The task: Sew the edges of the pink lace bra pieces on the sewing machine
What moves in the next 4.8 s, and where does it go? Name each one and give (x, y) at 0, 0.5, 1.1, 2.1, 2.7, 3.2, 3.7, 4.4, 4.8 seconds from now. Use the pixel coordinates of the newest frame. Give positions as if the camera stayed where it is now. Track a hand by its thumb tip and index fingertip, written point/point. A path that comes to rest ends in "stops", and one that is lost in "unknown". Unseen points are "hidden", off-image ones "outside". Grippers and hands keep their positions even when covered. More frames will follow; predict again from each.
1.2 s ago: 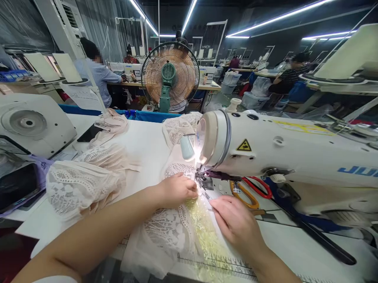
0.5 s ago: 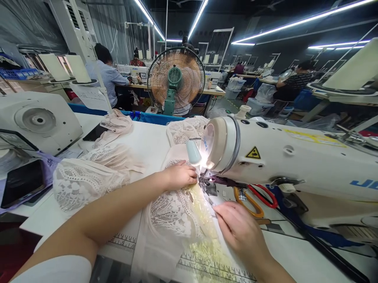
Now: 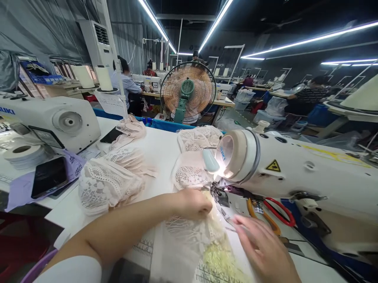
pink lace bra piece: (188, 219) (194, 214) (196, 219) (195, 224) (196, 219) (195, 213) (197, 210) (198, 210) (201, 210)
left hand: (203, 218)/(201, 216) (200, 199)/(203, 196) (197, 206)/(202, 201) (209, 207)/(209, 204) (214, 217)/(207, 213) (216, 222)/(216, 206) (216, 216)/(215, 205) (214, 210)/(211, 210) (207, 205)/(206, 205)
right hand: (239, 231)/(234, 218) (213, 227)/(208, 234) (216, 233)/(208, 218) (217, 234)/(209, 213) (218, 234)/(209, 213) (219, 233)/(213, 210) (220, 225)/(214, 207) (223, 224)/(216, 208) (221, 217)/(215, 206)

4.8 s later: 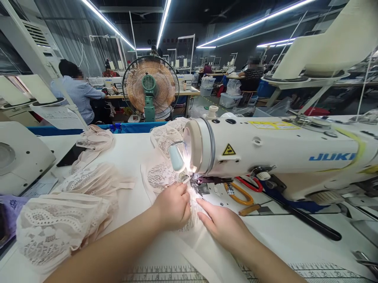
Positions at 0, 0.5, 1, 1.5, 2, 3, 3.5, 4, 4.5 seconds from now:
pink lace bra piece: (183, 211) (185, 206) (184, 193) (180, 184) (179, 183) (176, 182) (172, 175) (165, 168) (164, 166)
left hand: (187, 205)/(188, 203) (185, 237)/(183, 195) (174, 208)/(177, 179) (172, 191)/(173, 172) (171, 187)/(171, 166) (200, 238)/(199, 229) (188, 212)/(193, 215) (188, 209)/(190, 205) (186, 203)/(193, 201)
right hand: (203, 211)/(197, 201) (215, 225)/(203, 218) (209, 215)/(197, 198) (210, 220)/(196, 197) (212, 221)/(198, 205) (233, 244)/(213, 242) (223, 231)/(201, 216) (220, 226)/(196, 201) (219, 229)/(197, 197)

